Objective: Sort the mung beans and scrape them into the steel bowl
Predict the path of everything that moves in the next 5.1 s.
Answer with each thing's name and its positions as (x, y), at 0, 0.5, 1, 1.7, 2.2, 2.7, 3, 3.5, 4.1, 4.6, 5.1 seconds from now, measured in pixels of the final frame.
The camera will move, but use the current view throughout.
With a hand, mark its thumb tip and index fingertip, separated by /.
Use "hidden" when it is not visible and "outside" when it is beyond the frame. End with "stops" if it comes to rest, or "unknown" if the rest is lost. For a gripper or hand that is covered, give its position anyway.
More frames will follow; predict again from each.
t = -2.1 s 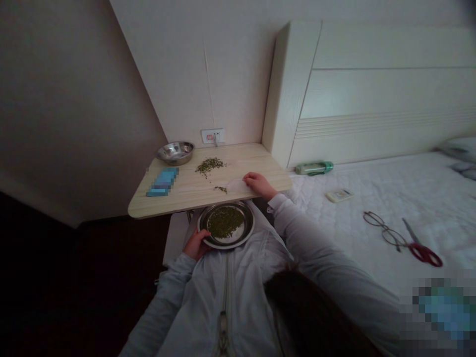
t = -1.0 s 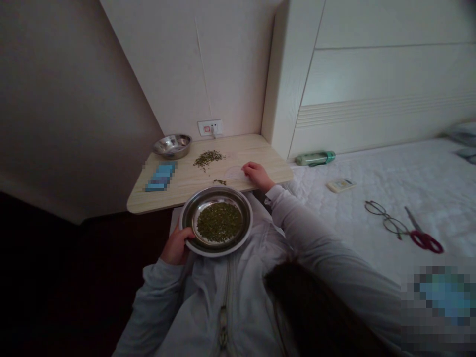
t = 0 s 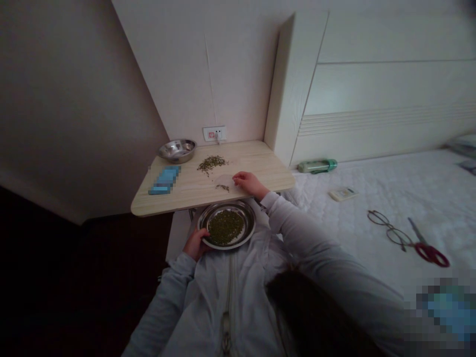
clear plastic scraper: (226, 181) (222, 181) (223, 179) (222, 183) (218, 179) (224, 179) (225, 178) (238, 176) (229, 182) (231, 176) (227, 182)
left hand: (211, 235)/(211, 224) (210, 236)/(210, 224) (210, 235)/(211, 221) (210, 235)/(209, 223) (209, 235)/(209, 221) (210, 236)/(211, 223) (209, 235)/(210, 224) (209, 236)/(209, 225) (209, 235)/(209, 223) (208, 235)/(206, 219) (207, 234)/(203, 218)
right hand: (236, 181)/(232, 180) (232, 180)/(230, 180) (234, 180)/(232, 179) (231, 186)/(230, 186) (225, 179)/(226, 181) (227, 178)/(231, 182) (229, 176)/(232, 182) (242, 174)/(243, 176) (232, 179)/(233, 183) (235, 176)/(236, 177) (234, 180)/(233, 182)

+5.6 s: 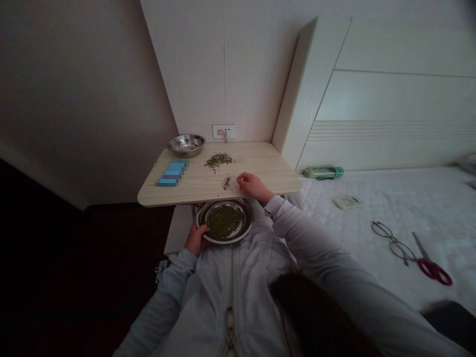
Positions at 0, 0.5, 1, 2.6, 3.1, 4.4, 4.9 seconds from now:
clear plastic scraper: (231, 182) (228, 186) (222, 191) (228, 186) stops
right hand: (239, 181)/(236, 183) (236, 183)/(234, 185) (230, 188)/(228, 191) (235, 181)/(231, 181) stops

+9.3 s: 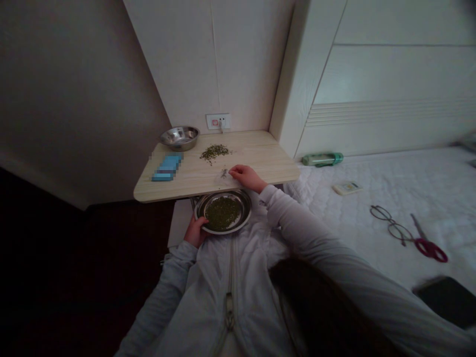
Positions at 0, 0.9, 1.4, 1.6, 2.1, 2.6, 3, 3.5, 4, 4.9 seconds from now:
clear plastic scraper: (223, 178) (223, 176) (225, 178) (230, 179) (236, 175) (243, 161) (247, 149) (246, 160) (237, 151) (224, 170)
right hand: (230, 173)/(229, 175) (230, 171)/(229, 175) (232, 175)/(234, 177) (238, 175)/(240, 177) (244, 172)/(245, 173) (249, 158)/(251, 161) (255, 148)/(254, 149) (254, 163)/(252, 164) (247, 152)/(245, 151) (233, 167)/(231, 168)

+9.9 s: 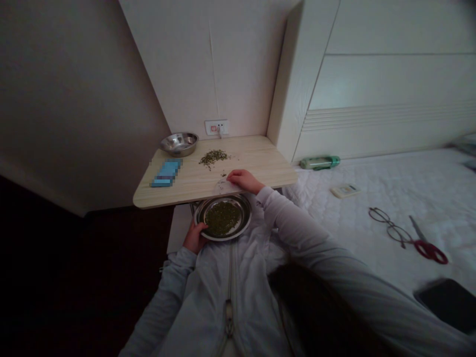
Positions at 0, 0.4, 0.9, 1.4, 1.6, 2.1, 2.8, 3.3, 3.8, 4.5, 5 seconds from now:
clear plastic scraper: (222, 184) (222, 184) (224, 180) (223, 180) (223, 180) (223, 181) (220, 183) (219, 186) (223, 182) (230, 172) (229, 178)
right hand: (228, 179)/(228, 182) (229, 179)/(228, 182) (229, 176)/(228, 179) (230, 176)/(228, 178) (230, 176)/(229, 178) (230, 177)/(229, 180) (227, 177)/(224, 179) (224, 180)/(222, 181) (229, 177)/(228, 179) (238, 168)/(236, 170) (237, 173)/(237, 176)

